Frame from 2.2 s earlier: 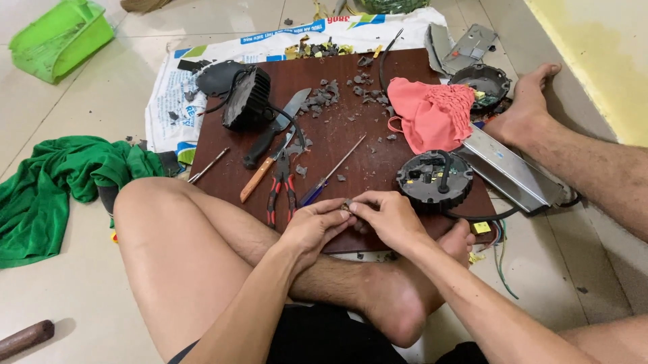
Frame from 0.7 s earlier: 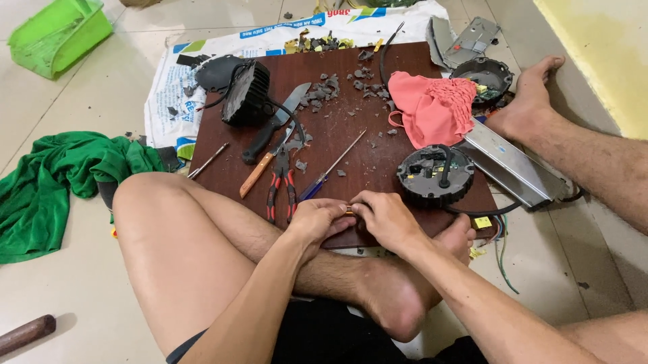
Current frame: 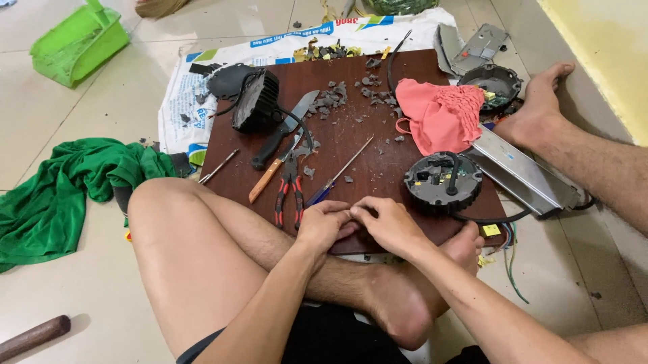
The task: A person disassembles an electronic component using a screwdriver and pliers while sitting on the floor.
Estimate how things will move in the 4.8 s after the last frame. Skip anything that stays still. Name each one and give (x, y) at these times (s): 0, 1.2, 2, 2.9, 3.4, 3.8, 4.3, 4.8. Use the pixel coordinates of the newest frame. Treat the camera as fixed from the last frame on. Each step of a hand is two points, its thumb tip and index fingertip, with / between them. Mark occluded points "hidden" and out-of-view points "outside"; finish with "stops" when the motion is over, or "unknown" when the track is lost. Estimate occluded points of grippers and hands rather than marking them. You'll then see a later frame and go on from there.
red and black pliers: (290, 188) (323, 164) (345, 181) (332, 183) (339, 185) (354, 175) (355, 175) (345, 187)
small copper-wound transformer: (351, 212) (386, 160) (382, 165) (368, 184) (355, 157) (363, 141) (377, 159) (382, 179)
left hand: (350, 216)/(346, 206) (316, 189)/(309, 175) (330, 194)/(324, 183) (326, 201)/(331, 173) (334, 198)/(327, 188) (361, 204)/(351, 181) (340, 197)/(339, 178) (338, 207)/(341, 171)
right hand: (355, 210)/(351, 212) (393, 162)/(393, 163) (394, 158)/(390, 166) (370, 182)/(379, 178) (358, 217)/(358, 198) (327, 247)/(343, 194) (403, 146)/(387, 168) (383, 173)/(378, 183)

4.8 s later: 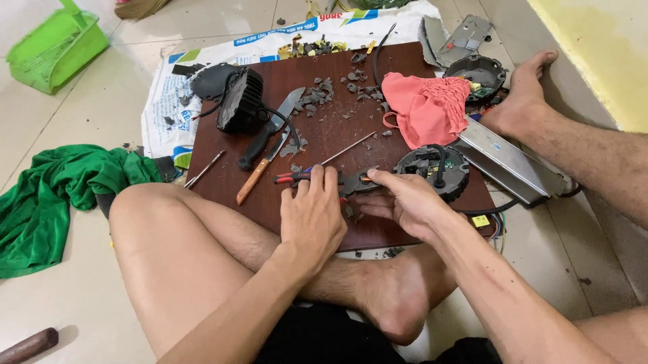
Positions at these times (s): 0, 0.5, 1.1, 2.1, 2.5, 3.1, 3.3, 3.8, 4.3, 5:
red and black pliers: (330, 186) (328, 189) (325, 192) (328, 186) (331, 179) (346, 183) (347, 184) (361, 175) (355, 179) (314, 191)
small copper-wound transformer: (368, 177) (364, 187) (360, 193) (336, 159) (335, 144) (351, 154) (355, 159) (363, 147) (363, 151) (375, 206)
left hand: (325, 207)/(326, 170) (323, 210)/(326, 172) (321, 219)/(325, 173) (342, 214)/(334, 199) (350, 197)/(348, 192) (355, 204)/(347, 206) (352, 206)/(346, 208) (364, 193)/(357, 191) (356, 202)/(351, 202) (310, 199)/(300, 182)
right hand: (367, 171)/(364, 181) (367, 180)/(363, 186) (359, 188)/(361, 191) (342, 230)/(348, 205) (317, 239)/(324, 211) (333, 237)/(342, 210) (336, 237)/(342, 216) (345, 222)/(350, 208) (336, 233)/(330, 228) (381, 211)/(387, 202)

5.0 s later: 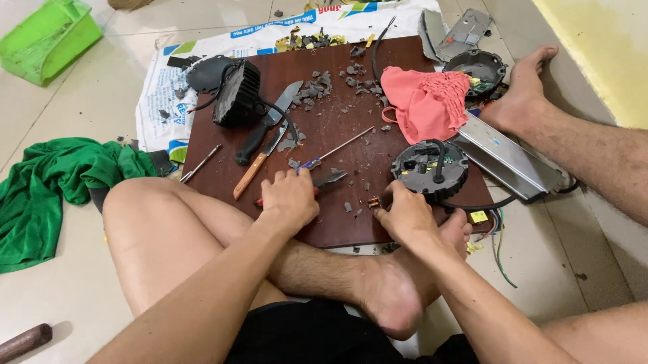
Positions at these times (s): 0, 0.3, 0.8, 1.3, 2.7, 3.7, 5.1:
red and black pliers: (314, 186) (312, 194) (280, 198) stops
small copper-wound transformer: (375, 202) (371, 200) (362, 193) (363, 185) (301, 183) (278, 177) (295, 173)
thin copper wire: hidden hidden hidden hidden (518, 139) (501, 152) hidden
left hand: (309, 195)/(299, 177) (310, 198)/(296, 174) (357, 192)/(358, 177) (359, 189)/(358, 181) (297, 182)/(298, 181) (271, 173)/(277, 172) (287, 170)/(293, 171)
right hand: (380, 207)/(387, 198) (371, 209)/(372, 195) (363, 188)/(363, 185) (373, 172)/(372, 179) (541, 49)/(487, 127) (513, 123)/(511, 129) (550, 83)/(554, 93)

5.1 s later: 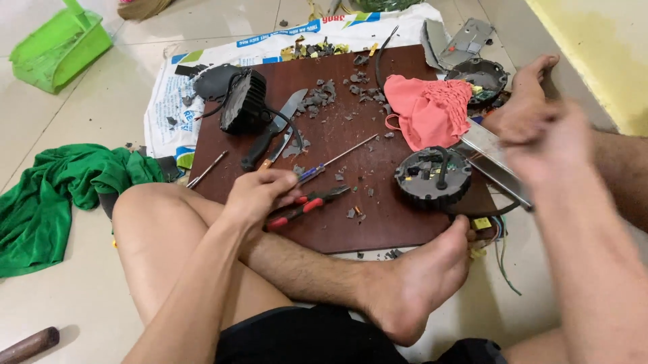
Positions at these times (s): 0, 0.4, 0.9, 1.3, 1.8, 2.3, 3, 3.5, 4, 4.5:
small copper-wound transformer: (298, 182) (365, 177) (358, 182) (349, 186) (349, 191) (344, 197) hidden hidden hidden hidden
thin copper wire: hidden (373, 172) (469, 93) (549, 64) (559, 69) hidden hidden hidden hidden hidden
left hand: (290, 178)/(295, 180) (362, 176)/(358, 172) (354, 182)/(357, 185) (346, 186)/(348, 192) (345, 189)/(349, 197) (340, 196)/(344, 202) (348, 222)/(355, 213) (357, 199)/(363, 190) (331, 165)/(334, 167) (363, 183)/(355, 187)
right hand: (547, 94)/(551, 104) (365, 149)/(359, 161) (475, 79)/(466, 84) (559, 57)/(550, 69) (562, 58)/(561, 57) (528, 68)/(540, 71) (375, 211)/(375, 202) (365, 191)/(362, 193) (385, 180)/(379, 188) (386, 168)/(384, 164)

